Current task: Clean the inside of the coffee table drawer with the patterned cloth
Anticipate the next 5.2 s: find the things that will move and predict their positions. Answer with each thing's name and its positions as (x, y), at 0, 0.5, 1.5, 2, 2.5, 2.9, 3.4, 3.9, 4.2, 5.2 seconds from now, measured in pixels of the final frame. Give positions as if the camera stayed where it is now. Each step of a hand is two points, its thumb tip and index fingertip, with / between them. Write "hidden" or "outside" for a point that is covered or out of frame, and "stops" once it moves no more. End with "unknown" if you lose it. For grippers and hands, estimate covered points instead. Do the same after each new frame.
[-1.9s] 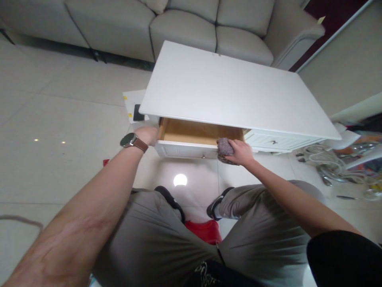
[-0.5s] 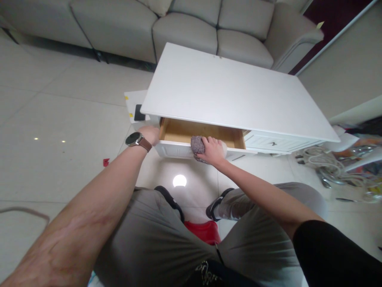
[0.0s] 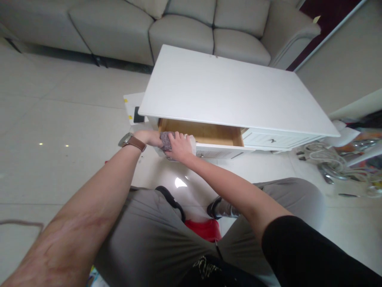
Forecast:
purple patterned cloth: (174, 144) (183, 145) (200, 148) (175, 143) (150, 146) (156, 154) (155, 151) (180, 151) (196, 159) (210, 152)
right hand: (165, 152)/(168, 136) (219, 154)/(218, 144) (222, 150)/(220, 148) (222, 150)/(222, 149) (222, 150)/(219, 148) (222, 150)/(220, 149) (222, 149)/(218, 149) (218, 151)/(215, 146) (215, 154)/(210, 147) (218, 148)/(213, 141)

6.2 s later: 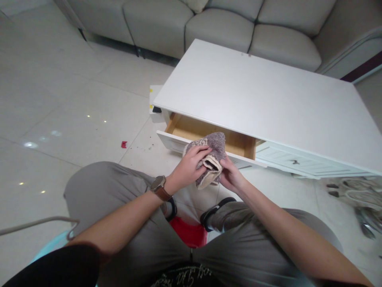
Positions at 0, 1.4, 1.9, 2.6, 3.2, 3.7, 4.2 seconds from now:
purple patterned cloth: (209, 158) (208, 156) (209, 158) (210, 152) (201, 161) (167, 155) (202, 157)
left hand: (205, 164)/(216, 151) (213, 173)/(212, 162) (199, 162)/(206, 149) (212, 180)/(222, 164) (209, 162)/(206, 155) (169, 150)/(166, 149) (210, 162)/(208, 157)
right hand: (219, 161)/(216, 147) (213, 170)/(218, 147) (218, 163)/(222, 146) (219, 155)/(224, 143) (201, 178)/(202, 155) (228, 159)/(227, 154) (236, 157)/(230, 156)

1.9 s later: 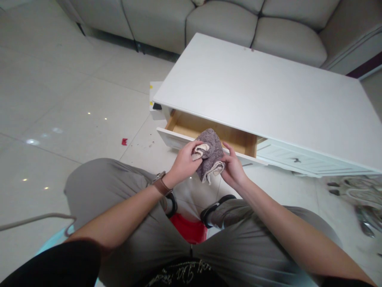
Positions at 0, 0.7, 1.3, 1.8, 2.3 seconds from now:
purple patterned cloth: (209, 155) (210, 149) (201, 158) (167, 152) (202, 154)
left hand: (199, 159)/(206, 146) (212, 177)/(222, 162) (209, 159)/(206, 153) (169, 147)/(166, 147) (210, 160)/(208, 155)
right hand: (219, 160)/(222, 143) (219, 152)/(225, 140) (201, 175)/(202, 152) (228, 156)/(227, 151) (237, 155)/(230, 153)

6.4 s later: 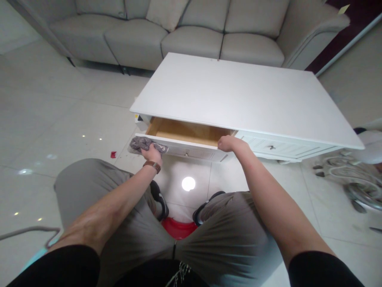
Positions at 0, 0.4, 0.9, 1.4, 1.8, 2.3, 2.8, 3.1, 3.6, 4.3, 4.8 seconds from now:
purple patterned cloth: hidden (181, 150) (189, 143) (133, 112) (169, 138) (198, 142) (169, 139) (160, 138) (219, 147) (204, 162) hidden
right hand: (220, 147)/(219, 148) (220, 146)/(219, 148) (219, 147)/(219, 148) (219, 148)/(219, 148) (221, 149)/(218, 148) (221, 150)/(218, 150) (221, 152)/(217, 148) (222, 153)/(217, 147) (234, 142)/(230, 142) (227, 142)/(223, 142) (216, 146)/(213, 146)

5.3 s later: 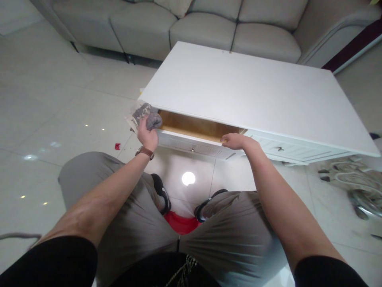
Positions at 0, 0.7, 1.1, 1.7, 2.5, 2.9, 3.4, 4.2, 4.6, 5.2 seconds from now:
purple patterned cloth: hidden (207, 137) (188, 134) (206, 130) (251, 108) stops
right hand: (223, 145)/(220, 141) (227, 150)/(222, 146) (220, 147)/(215, 133) (220, 129)/(216, 120) (263, 112)/(275, 107) (221, 131)/(219, 129) (216, 153)/(212, 149) (211, 155)/(208, 146) (213, 151)/(209, 144) (216, 144)/(217, 140)

